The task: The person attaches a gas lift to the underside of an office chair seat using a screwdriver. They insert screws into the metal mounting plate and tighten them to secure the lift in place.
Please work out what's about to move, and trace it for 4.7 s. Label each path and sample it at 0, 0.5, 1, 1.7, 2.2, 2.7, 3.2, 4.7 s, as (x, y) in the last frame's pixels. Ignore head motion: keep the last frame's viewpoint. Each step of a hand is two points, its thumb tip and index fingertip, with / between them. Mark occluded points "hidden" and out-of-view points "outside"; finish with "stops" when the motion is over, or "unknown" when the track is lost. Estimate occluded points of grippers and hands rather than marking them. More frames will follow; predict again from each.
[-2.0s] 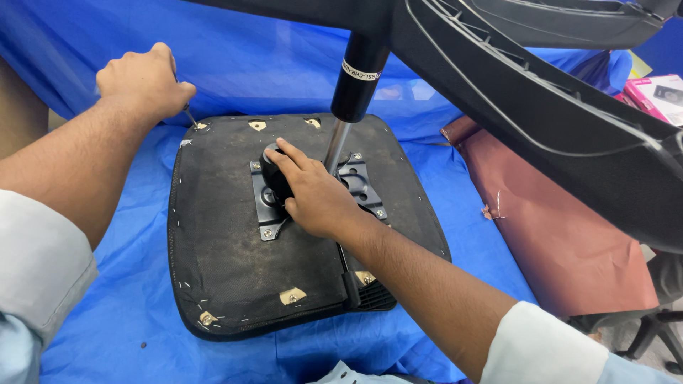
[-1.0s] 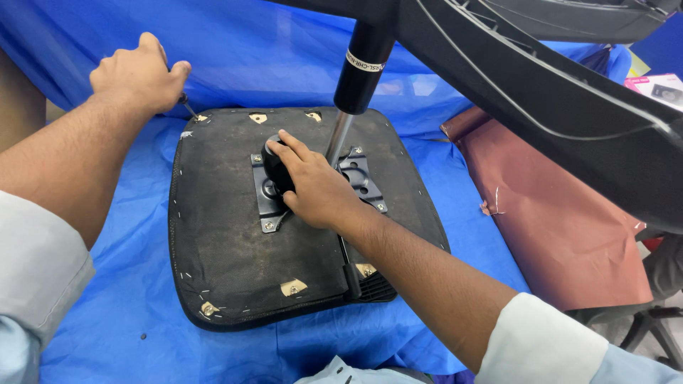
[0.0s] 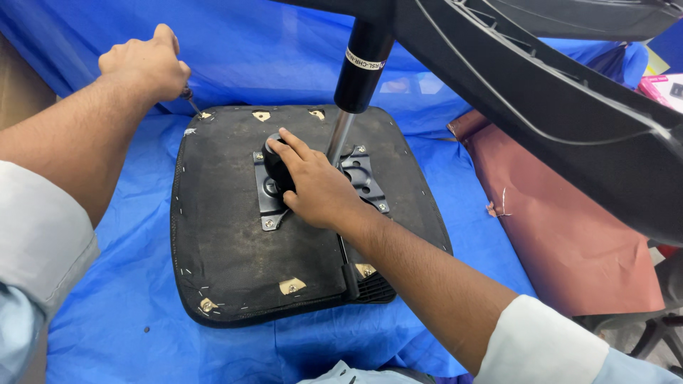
screwdriver with red and black handle: (182, 87) (184, 89) (189, 85) (187, 88) (188, 89) (200, 106) (249, 205) (259, 221)
left hand: (183, 72)/(165, 49) (186, 84)/(168, 56) (189, 78)/(172, 59) (188, 80)/(171, 57) (190, 87)/(179, 66) (204, 112)/(213, 110) (257, 243)/(258, 218) (265, 253)/(254, 213)
right hand: (292, 197)/(272, 140) (292, 195)/(272, 139) (294, 194)/(275, 137) (295, 194)/(274, 138) (296, 194)/(275, 138) (293, 197)/(274, 140) (299, 216)/(276, 171) (402, 225)/(394, 220)

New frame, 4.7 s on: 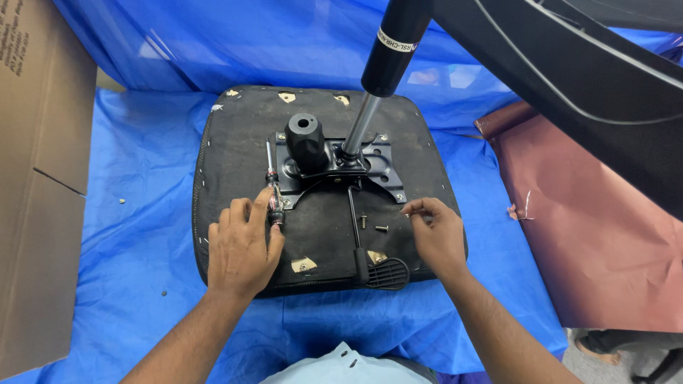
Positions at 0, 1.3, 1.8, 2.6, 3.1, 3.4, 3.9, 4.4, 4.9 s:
screwdriver with red and black handle: (273, 192) (271, 186) (280, 190) (286, 179) stops
small metal screw: (382, 228) hidden (395, 192) (347, 196) (305, 199) (298, 198) (296, 203) (291, 200) (293, 188)
small metal screw: (364, 222) hidden (408, 193) hidden hidden hidden hidden hidden hidden
left hand: (275, 228)/(268, 188) (272, 232)/(270, 199) (279, 208)/(272, 175) (347, 202)/(351, 193) (309, 200)/(304, 201) (294, 196)/(304, 192) (300, 207)/(303, 201) (294, 204)/(296, 190) (294, 195)/(294, 187)
right hand: (411, 215)/(404, 210) (379, 225)/(375, 215) (389, 194)/(392, 190) (348, 195)/(352, 178) (379, 174)/(368, 162) (359, 117)/(375, 103) (351, 80)/(366, 83) (352, 90)/(357, 90) (356, 97)/(356, 87)

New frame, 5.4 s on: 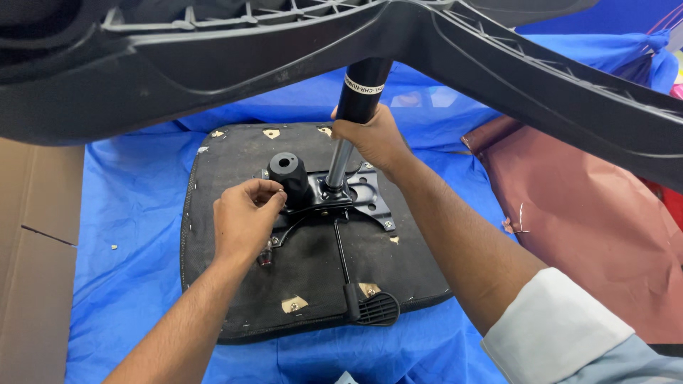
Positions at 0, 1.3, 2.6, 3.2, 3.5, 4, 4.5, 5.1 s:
screwdriver with red and black handle: (265, 254) (265, 254) (265, 254) (265, 254) (265, 254) (269, 224) (272, 239) (265, 244)
black star chair base with gas lift: (374, 55) (367, 58) (353, 86) (354, 86) (356, 81) (358, 73) (364, 64) (367, 54)
small metal screw: (281, 191) hidden hidden (266, 132) (271, 134) stops
left hand: (281, 193)/(282, 190) (268, 130)/(270, 128) (264, 127)/(264, 129) (256, 126)/(258, 125) (248, 131)/(247, 129) (266, 199)/(259, 183) (277, 218)/(262, 198) (277, 279)/(268, 245)
right hand: (333, 131)/(334, 121) (329, 125)/(329, 120) (322, 118)/(330, 125) (323, 119)/(330, 124) (325, 119)/(330, 125) (325, 120)/(333, 124) (327, 145)/(340, 131) (327, 240)/(335, 219)

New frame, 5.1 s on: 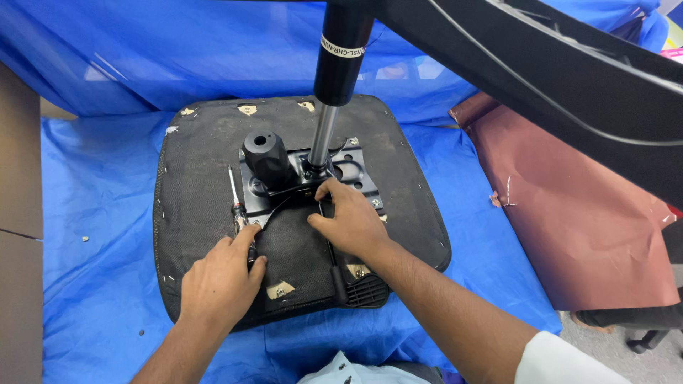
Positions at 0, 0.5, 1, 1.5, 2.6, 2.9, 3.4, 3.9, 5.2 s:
screwdriver with red and black handle: (241, 219) (241, 219) (197, 156) (215, 75) (236, 62) (234, 65) (234, 63) (240, 64) (242, 84)
left hand: (262, 261)/(251, 227) (264, 263)/(254, 231) (206, 162)/(204, 144) (217, 72)/(205, 76) (235, 58)/(226, 63) (233, 58)/(224, 66) (233, 58)/(224, 64) (242, 60)/(225, 62) (239, 49)/(216, 45)
right hand: (314, 218)/(321, 197) (315, 225)/(319, 202) (348, 229)/(353, 209) stops

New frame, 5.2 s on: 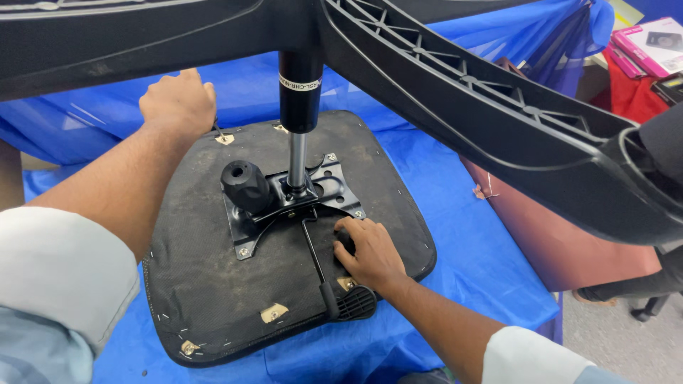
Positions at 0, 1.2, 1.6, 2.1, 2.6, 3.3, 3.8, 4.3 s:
left hand: (210, 85)/(188, 83) (232, 90)/(220, 82) (232, 81)/(221, 75) (231, 91)/(214, 72) (228, 97)/(208, 73) (231, 90)/(210, 77) (215, 94)/(181, 86) (214, 96)/(184, 85)

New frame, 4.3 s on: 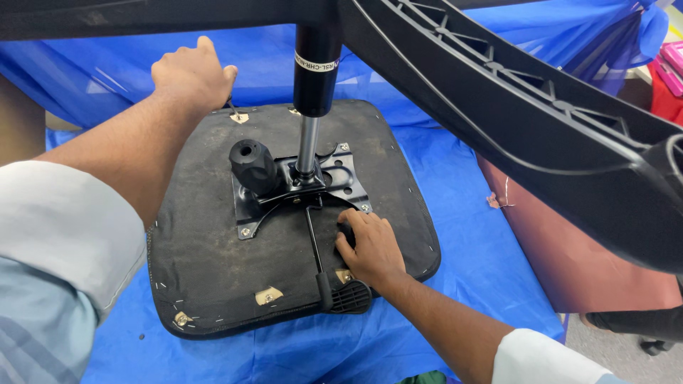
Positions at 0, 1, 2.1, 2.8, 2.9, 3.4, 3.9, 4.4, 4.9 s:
black star chair base with gas lift: (318, 30) (314, 31) (321, 18) (321, 18) (321, 18) (325, 15) (324, 13) (316, 18) (316, 18)
left hand: (226, 73)/(198, 60) (230, 81)/(214, 59) (220, 92)/(206, 70) (231, 77)/(214, 70) (233, 78)/(218, 71) (233, 82)/(219, 75) (226, 88)/(208, 64) (230, 81)/(207, 64) (226, 76)/(207, 63)
right hand: (338, 235)/(341, 223) (283, 78)/(307, 55) (353, 198)/(367, 182) (356, 171)/(369, 143) (348, 119)/(370, 87) (309, 53)/(312, 46) (302, 51)/(317, 50) (354, 185)/(365, 173) (333, 240)/(354, 200)

